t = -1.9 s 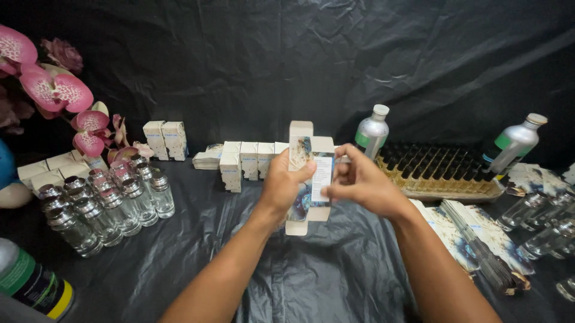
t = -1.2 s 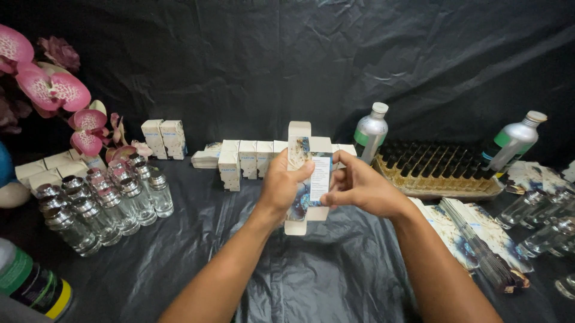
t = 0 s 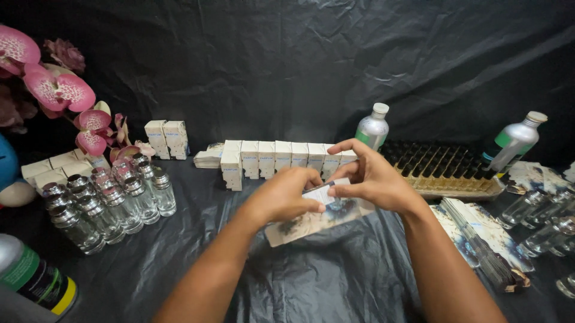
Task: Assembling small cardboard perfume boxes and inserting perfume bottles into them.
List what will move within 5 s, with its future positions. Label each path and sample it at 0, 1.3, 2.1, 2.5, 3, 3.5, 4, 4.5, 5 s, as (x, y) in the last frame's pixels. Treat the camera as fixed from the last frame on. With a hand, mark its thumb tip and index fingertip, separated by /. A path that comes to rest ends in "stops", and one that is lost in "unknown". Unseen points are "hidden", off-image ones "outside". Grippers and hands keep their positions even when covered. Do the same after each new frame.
printed cardboard perfume box: (322, 210) (311, 187) (314, 189) (306, 184) (306, 184) (311, 180) (316, 177) (315, 187) (312, 190)
left hand: (322, 211)/(323, 189) (319, 165)/(311, 174) (328, 166)/(319, 175) (314, 161)/(308, 170) (315, 160)/(308, 168) (323, 165)/(310, 162) (329, 185)/(314, 156) (327, 199)/(307, 159) (322, 202)/(300, 162)
right hand: (329, 198)/(327, 152) (327, 169)/(337, 144) (327, 172)/(336, 147) (317, 200)/(318, 170) (316, 193)/(320, 167) (321, 178)/(319, 178) (332, 155)/(331, 153) (321, 128)/(317, 139) (314, 156)/(311, 153)

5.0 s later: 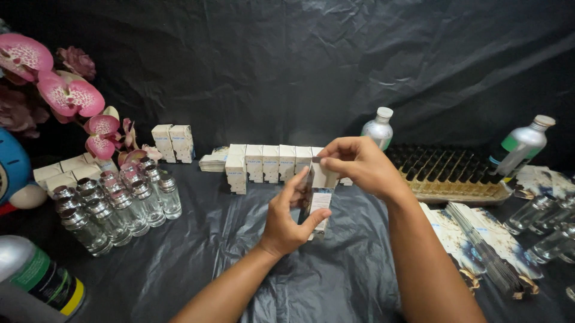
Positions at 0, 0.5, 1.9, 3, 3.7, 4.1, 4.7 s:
left hand: (330, 212)/(307, 170) (330, 214)/(306, 180) (331, 215)/(305, 184) stops

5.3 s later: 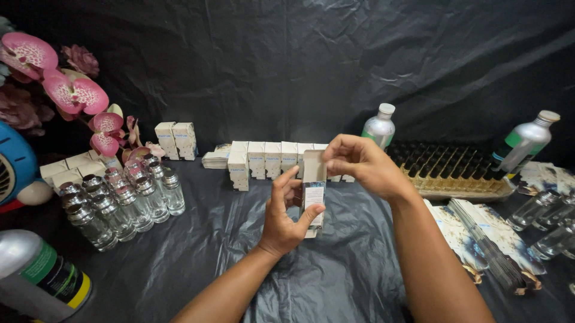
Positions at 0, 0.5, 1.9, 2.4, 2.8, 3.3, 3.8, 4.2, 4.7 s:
printed cardboard perfume box: (314, 197) (315, 198) (312, 200) (302, 188) (318, 183) (340, 193) (386, 192) (387, 193) (351, 195)
small perfume bottle with black cap: hidden hidden hidden hidden hidden hidden hidden (420, 176) (398, 154)
left hand: (323, 205)/(296, 169) (325, 207)/(301, 168) (321, 202)/(300, 172) (306, 182)/(283, 166) (311, 198)/(294, 169) (347, 212)/(336, 186) (395, 209)/(380, 187) (400, 210)/(385, 183) (357, 212)/(346, 188)
right hand: (323, 165)/(321, 158) (320, 168)/(316, 156) (310, 180)/(312, 174) (313, 206)/(310, 167) (324, 190)/(328, 142) (348, 205)/(346, 155) (420, 169)/(418, 158) (419, 175)/(418, 169) (407, 143)/(407, 136)

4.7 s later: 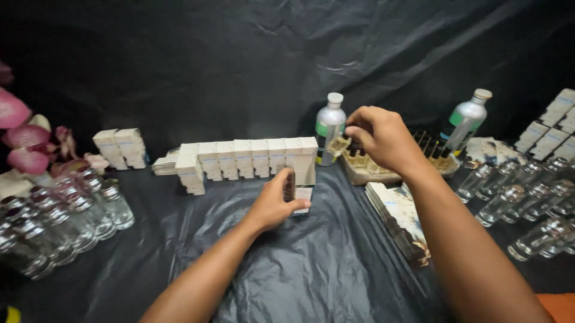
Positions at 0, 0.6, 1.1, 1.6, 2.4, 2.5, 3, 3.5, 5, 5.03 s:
printed cardboard perfume box: (303, 188) (251, 201) (249, 205) (242, 201) (245, 204) (244, 206) (247, 208) stops
small perfume bottle with black cap: (341, 144) (245, 184) hidden hidden hidden hidden hidden hidden hidden hidden
left hand: (309, 204)/(298, 181) (261, 213)/(251, 185) (255, 214)/(245, 185) (253, 215)/(230, 177) (252, 212)/(251, 188) (253, 212)/(252, 187) stops
right hand: (348, 132)/(348, 125) (246, 177)/(245, 169) (240, 196)/(243, 190) (246, 168)/(242, 164) (250, 183)/(242, 154) (246, 162)/(239, 163) (234, 171)/(236, 169) (236, 172)/(237, 171) stops

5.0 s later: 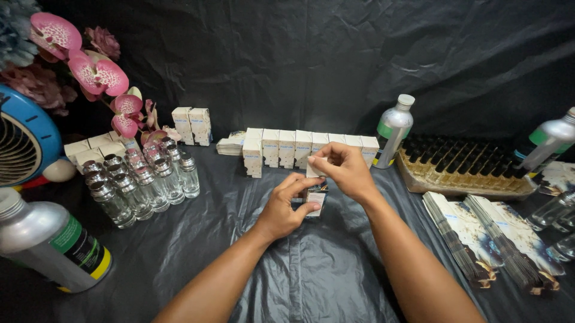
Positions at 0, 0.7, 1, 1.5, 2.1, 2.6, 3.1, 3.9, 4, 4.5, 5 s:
printed cardboard perfume box: (314, 196) (315, 197) (315, 197) (315, 196) (315, 195) (314, 195) (313, 194) (312, 191) (315, 189) (314, 191) (280, 160)
left hand: (321, 205)/(323, 180) (322, 204)/(324, 179) (322, 204)/(323, 180) (322, 205)/(323, 180) (322, 205)/(323, 181) (319, 202)/(319, 178) (319, 201)/(303, 178) (311, 194)/(300, 175) (309, 194)/(300, 175) (316, 200)/(307, 173) (256, 154)/(251, 142)
right hand: (311, 159)/(310, 157) (313, 159)/(310, 156) (311, 160)/(310, 156) (310, 160)/(309, 157) (309, 159)/(309, 157) (317, 172)/(313, 163) (313, 186)/(314, 180) (313, 199)/(307, 182) (320, 196)/(310, 177) (316, 196)/(315, 177) (286, 160)/(288, 148)

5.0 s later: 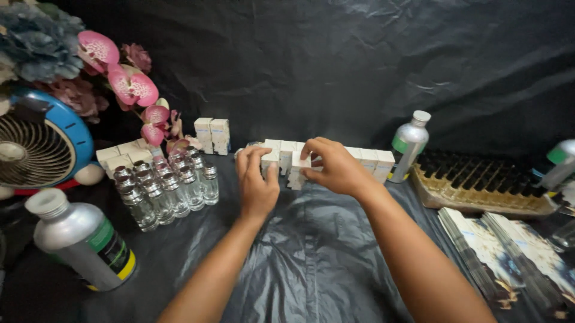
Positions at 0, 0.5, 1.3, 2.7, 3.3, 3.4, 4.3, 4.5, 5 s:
printed cardboard perfume box: (298, 170) (282, 171) (285, 172) (290, 171) stops
flat printed cardboard box blank: (481, 244) (481, 244) (481, 244) (481, 244) (481, 244) (481, 244) (479, 238) (480, 238) (500, 208)
left hand: (274, 164)/(271, 152) (274, 176)/(274, 147) (278, 179)/(262, 157) (291, 167)/(283, 160) (408, 203)/(405, 202) (427, 216)/(426, 215) (449, 242)/(465, 249) (451, 242)/(465, 249) (523, 224)/(471, 196)
right hand: (303, 170)/(306, 159) (287, 171)/(289, 162) (290, 179)/(292, 159) (304, 170)/(305, 161) (420, 206)/(419, 200) (446, 213)/(448, 210) (473, 251)/(503, 247) (482, 252)/(502, 244) (494, 207)/(501, 196)

